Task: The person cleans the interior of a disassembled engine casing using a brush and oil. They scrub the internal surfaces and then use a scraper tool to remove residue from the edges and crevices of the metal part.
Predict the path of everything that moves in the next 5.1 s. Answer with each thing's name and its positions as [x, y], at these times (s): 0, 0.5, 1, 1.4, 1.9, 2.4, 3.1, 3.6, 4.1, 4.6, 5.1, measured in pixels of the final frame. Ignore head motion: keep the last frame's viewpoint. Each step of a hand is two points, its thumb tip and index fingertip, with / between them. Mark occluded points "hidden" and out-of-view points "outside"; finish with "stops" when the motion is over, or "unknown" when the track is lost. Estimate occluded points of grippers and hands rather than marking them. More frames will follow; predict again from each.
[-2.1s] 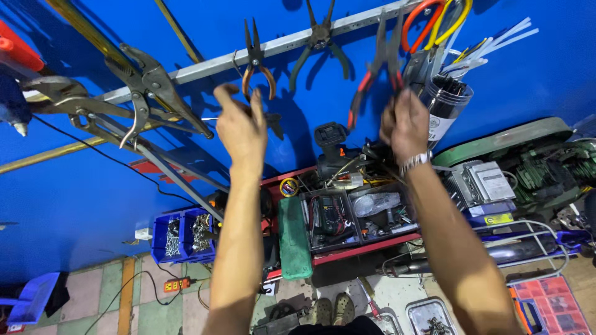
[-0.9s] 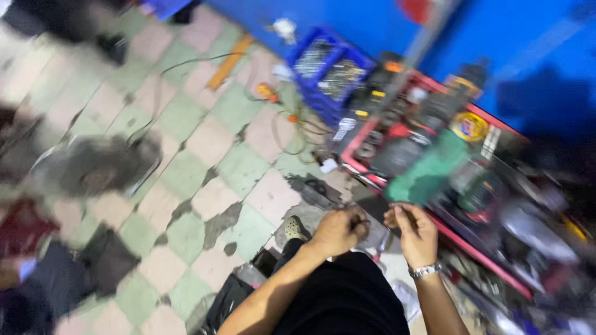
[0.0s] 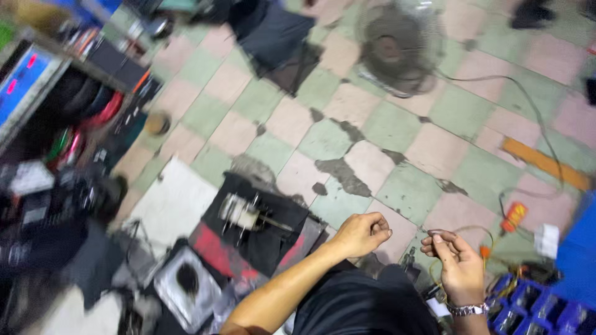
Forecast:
left hand: [388, 234]/[384, 231] [298, 210]/[294, 214] [262, 192]/[255, 207] [294, 174]/[283, 185] [392, 151]/[378, 156] [450, 45]/[437, 50] outside outside outside outside outside
right hand: [438, 239]/[432, 235] [320, 187]/[318, 187] [270, 180]/[270, 180] [304, 159]/[303, 161] [407, 135]/[404, 136] [472, 56]/[465, 59] outside outside outside outside outside

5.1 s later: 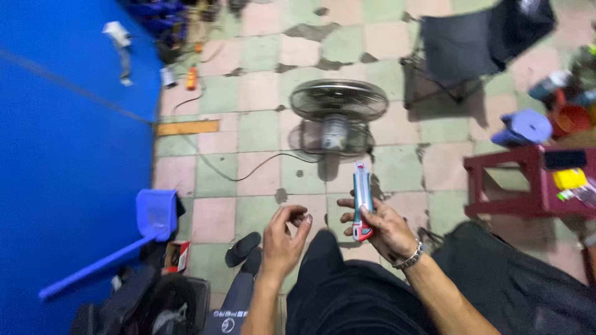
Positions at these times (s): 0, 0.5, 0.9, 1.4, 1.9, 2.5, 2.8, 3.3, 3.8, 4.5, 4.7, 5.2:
teal and red utility knife: [362, 201] outside outside outside outside outside outside outside outside outside stops
left hand: [308, 219]/[303, 210] [406, 76]/[402, 77] outside outside outside outside outside outside outside outside outside outside
right hand: [364, 208]/[351, 196] [451, 62]/[438, 79] outside outside outside outside outside outside outside outside outside outside

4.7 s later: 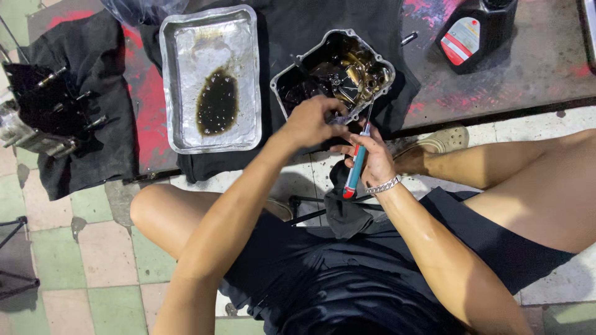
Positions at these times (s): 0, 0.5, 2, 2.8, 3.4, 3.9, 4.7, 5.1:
teal and red utility knife: [359, 160] [352, 163] [363, 156] [375, 160] [366, 167] stops
oily metal engine casing: [333, 82] [317, 89] [325, 84] [331, 86] [331, 87] [325, 85] stops
left hand: [341, 131]/[340, 116] [334, 132]/[327, 120] [307, 146]/[309, 131] [313, 148]/[315, 130] [322, 151]/[318, 135] [327, 150]/[325, 129] [332, 147]/[327, 140] [338, 123]/[331, 133]
right hand: [356, 136]/[354, 118] [350, 140]/[341, 116] [361, 132]/[357, 114] [377, 132]/[366, 130] [368, 140]/[355, 140] [373, 136]/[359, 134] [363, 138]/[354, 135] [360, 139]/[353, 134]

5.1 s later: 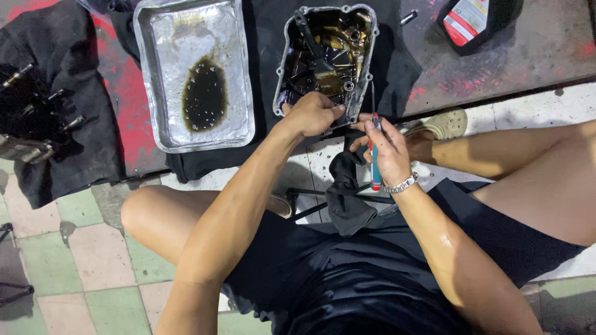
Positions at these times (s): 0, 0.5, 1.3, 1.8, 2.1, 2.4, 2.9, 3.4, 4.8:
teal and red utility knife: [375, 151] [374, 153] [361, 148] [389, 141] [376, 144] [367, 160] [371, 157] [375, 160] [353, 185]
oily metal engine casing: [328, 67] [325, 69] [316, 69] [316, 69] [316, 69] [316, 69] [316, 69] [316, 69] [342, 73]
dark grey rag: [348, 195] [348, 195] [348, 195] [348, 195] [345, 198] [350, 195] [349, 193] [342, 193] [331, 189]
left hand: [344, 108]/[336, 119] [344, 108]/[338, 112] [359, 165]/[340, 136] [314, 147]/[318, 151] [349, 175]/[339, 170] [355, 164]/[352, 158] [354, 159]/[331, 174] [337, 173]/[327, 166] [328, 133]/[319, 132]
right hand: [369, 124]/[360, 118] [370, 124]/[359, 118] [371, 123]/[361, 126] [414, 112]/[402, 119] [394, 109]/[385, 119] [355, 138]/[362, 140] [351, 142]/[365, 142] [368, 129]/[367, 131] [359, 148]/[349, 156]

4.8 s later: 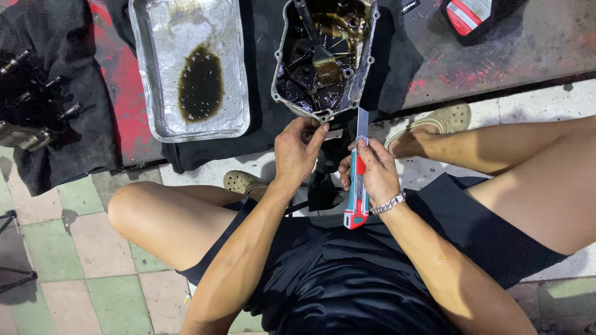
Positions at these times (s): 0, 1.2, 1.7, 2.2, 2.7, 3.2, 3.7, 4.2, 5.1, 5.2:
teal and red utility knife: [358, 179] [355, 166] [355, 161] [351, 158] [347, 158] [342, 138] [280, 92] [290, 94] [294, 93] [295, 92]
oily metal engine casing: [324, 58] [313, 60] [322, 48] [326, 47] [321, 46] [349, 24] [349, 24] [349, 24] [370, 27] [370, 27]
left hand: [326, 125]/[318, 125] [336, 135]/[326, 112] [335, 130]/[327, 114] [334, 130]/[328, 117] [333, 129]/[326, 118] [342, 153]/[332, 135] [280, 96]/[275, 87] [299, 96]/[288, 89] [317, 98]/[301, 88] [327, 100]/[306, 89]
right hand: [361, 139]/[352, 149] [360, 135]/[346, 147] [361, 132]/[345, 140] [363, 131]/[344, 136] [360, 134]/[341, 138] [346, 143]/[350, 124] [365, 131]/[359, 126] [366, 130]/[361, 126] [363, 130]/[371, 106] [363, 129]/[370, 105]

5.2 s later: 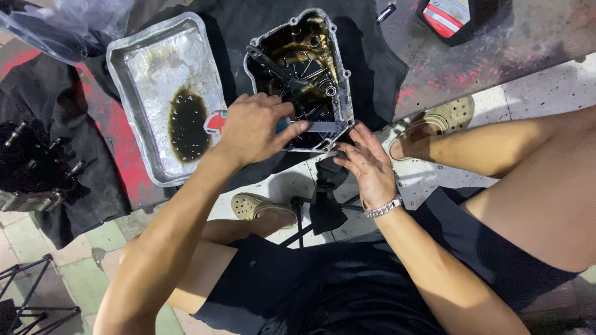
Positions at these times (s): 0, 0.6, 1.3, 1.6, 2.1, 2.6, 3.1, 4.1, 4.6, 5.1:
teal and red utility knife: [274, 125] [260, 129] [263, 129] [262, 126] [265, 127] [286, 157] [292, 153] [290, 152] [277, 164] [341, 149]
oily metal engine casing: [299, 82] [292, 83] [292, 80] [289, 81] [290, 64] [279, 90] [283, 83] [275, 91] [274, 101] [284, 70]
left hand: [305, 129]/[286, 119] [313, 131]/[315, 128] [316, 128]/[318, 126] [314, 127]/[319, 122] [313, 120]/[316, 117] [312, 107]/[314, 107] [315, 111]/[320, 109] [317, 110]/[320, 108] [297, 126]/[299, 124] [312, 110]/[313, 118]
right hand: [350, 148]/[356, 122] [347, 152]/[350, 125] [341, 157]/[346, 125] [342, 160]/[346, 125] [306, 146]/[343, 97] [330, 125]/[325, 78] [334, 130]/[328, 79] [329, 130]/[324, 77] [332, 131]/[327, 77] [344, 157]/[356, 115]

